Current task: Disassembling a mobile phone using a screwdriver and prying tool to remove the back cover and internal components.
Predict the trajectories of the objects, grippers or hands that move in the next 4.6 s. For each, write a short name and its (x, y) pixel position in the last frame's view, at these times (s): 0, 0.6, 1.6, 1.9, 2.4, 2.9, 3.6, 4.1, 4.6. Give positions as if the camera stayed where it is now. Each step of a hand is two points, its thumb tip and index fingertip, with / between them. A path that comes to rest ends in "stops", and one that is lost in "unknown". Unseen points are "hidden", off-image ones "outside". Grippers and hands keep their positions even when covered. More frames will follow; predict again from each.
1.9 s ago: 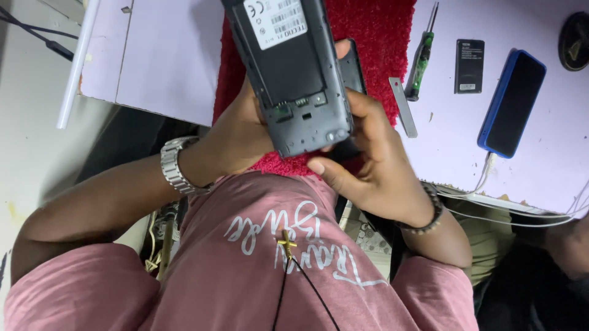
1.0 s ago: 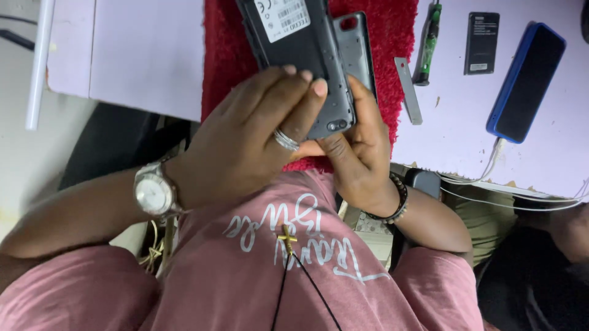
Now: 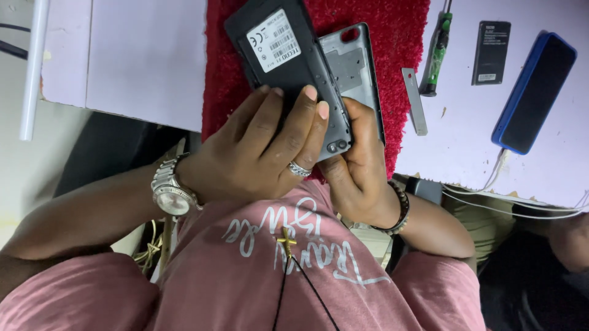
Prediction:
phone body with green circuit board and white label: (287, 78) (282, 81) (280, 83) (280, 82) (279, 83) (280, 85) (296, 143) (287, 165) (288, 173)
black plastic inner phone frame: (290, 81) (283, 83) (281, 85) (282, 84) (281, 85) (282, 88) (304, 154) (292, 137) (287, 139)
left hand: (319, 126)/(325, 110) (308, 128)/(323, 94) (303, 136)/(320, 97) (304, 135)/(320, 98) (301, 137)/(320, 97) (307, 132)/(322, 100) (312, 149)/(308, 113) (315, 163)/(303, 106) (313, 157)/(302, 118)
right hand: (329, 145)/(339, 98) (325, 147)/(331, 98) (322, 144)/(327, 98) (323, 144)/(328, 100) (323, 146)/(329, 101) (325, 151)/(328, 104) (329, 184)/(318, 134) (333, 170)/(318, 149) (333, 169)/(322, 150)

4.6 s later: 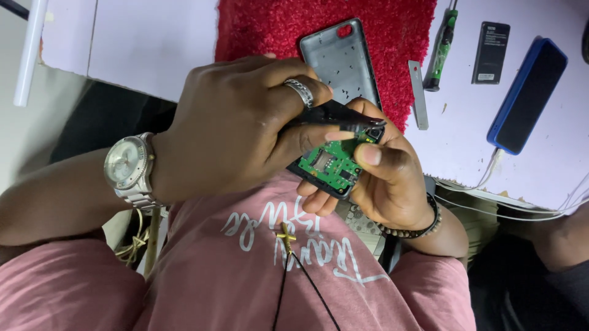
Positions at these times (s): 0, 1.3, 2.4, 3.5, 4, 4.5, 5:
phone body with green circuit board and white label: (304, 154) (274, 126) (268, 136) (302, 167) (280, 162) (276, 162) (280, 153)
black plastic inner phone frame: (308, 115) (279, 130) (273, 145) (299, 161) (288, 154) (285, 161) (288, 157)
left hand: (338, 133)/(323, 95) (315, 132)/(325, 112) (301, 114)/(298, 109) (303, 145)/(327, 95) (262, 150)/(320, 109) (283, 127)/(291, 131) (299, 145)/(337, 129)
right hand: (356, 149)/(339, 132) (348, 188)/(356, 146) (337, 184)/(336, 144) (356, 178)/(352, 130) (340, 167)/(338, 123) (334, 167)/(321, 128) (336, 166)/(328, 132)

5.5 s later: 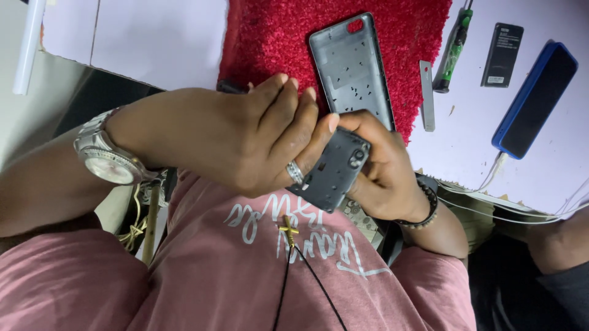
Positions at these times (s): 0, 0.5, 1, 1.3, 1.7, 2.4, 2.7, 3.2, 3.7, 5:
phone body with green circuit board and white label: (290, 143) (289, 143) (293, 137) (315, 135) (306, 120) (308, 87) (315, 87) (303, 108) (300, 111) (290, 172)
black plastic inner phone frame: (296, 149) (294, 150) (303, 154) (314, 145) (311, 135) (318, 102) (324, 101) (310, 126) (307, 132) (309, 124)
left hand: (306, 150)/(333, 118) (309, 160)/(331, 121) (317, 136)/(338, 106) (330, 83)/(350, 90) (338, 113)/(318, 101) (363, 213)/(388, 109) (357, 224)/(379, 159) (357, 197)/(360, 185) (346, 196)/(364, 185) (353, 128)/(285, 121)
right hand: (337, 167)/(332, 127) (329, 171)/(331, 127) (341, 165)/(344, 121) (354, 148)/(358, 120) (357, 146)/(349, 122) (365, 134)/(367, 124) (370, 160)/(369, 128) (364, 182)/(360, 145) (360, 181)/(355, 143) (331, 155)/(319, 145)

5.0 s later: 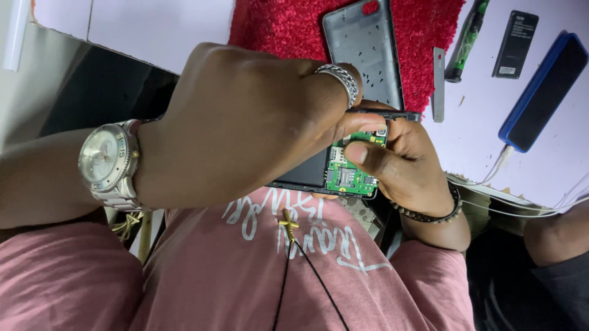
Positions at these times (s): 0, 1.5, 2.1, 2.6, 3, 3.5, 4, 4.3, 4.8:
phone body with green circuit board and white label: (299, 165) (366, 49) (347, 58) (365, 93) (367, 114) (362, 109) (362, 100) (367, 99) (370, 104)
black plastic inner phone frame: (322, 115) (365, 62) (343, 62) (359, 105) (358, 136) (359, 138) (453, 91) outside outside
gray phone back cover: (363, 57) (363, 57) (363, 57) (418, 92) (445, 77) stops
left hand: (368, 120)/(297, 111) (340, 97)/(348, 58) (383, 116)/(404, 59) (378, 140)/(379, 135) (379, 159)/(372, 158) (376, 151)/(346, 152) (370, 148)/(361, 150) (376, 148)/(371, 152) (378, 150)/(373, 155)
right hand: (343, 148)/(330, 138) (392, 132)/(412, 105) (367, 125)/(380, 152) (357, 136)/(434, 96) (393, 102)/(497, 65) (428, 92)/(462, 85) (517, 46)/(531, 37) outside/(523, 13) (416, 37)/(450, 25)

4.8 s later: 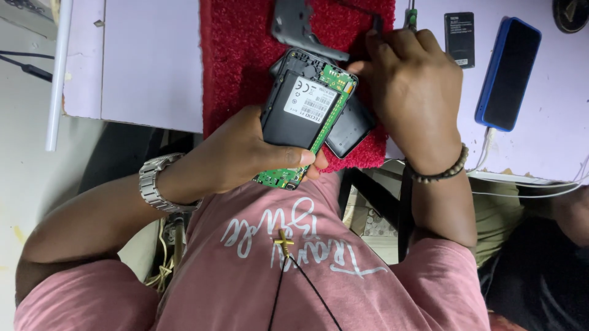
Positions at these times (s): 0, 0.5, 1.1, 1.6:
phone body with green circuit board and white label: (302, 121) (311, 149) (302, 80) (284, 118)
left hand: (315, 156)/(319, 161) (311, 180)/(296, 164) (233, 66)/outside (246, 92)/(241, 28)
right hand: (349, 59)/(374, 44) (343, 124)/(343, 120) (351, 117)/(357, 114) (323, 133)/(325, 120)

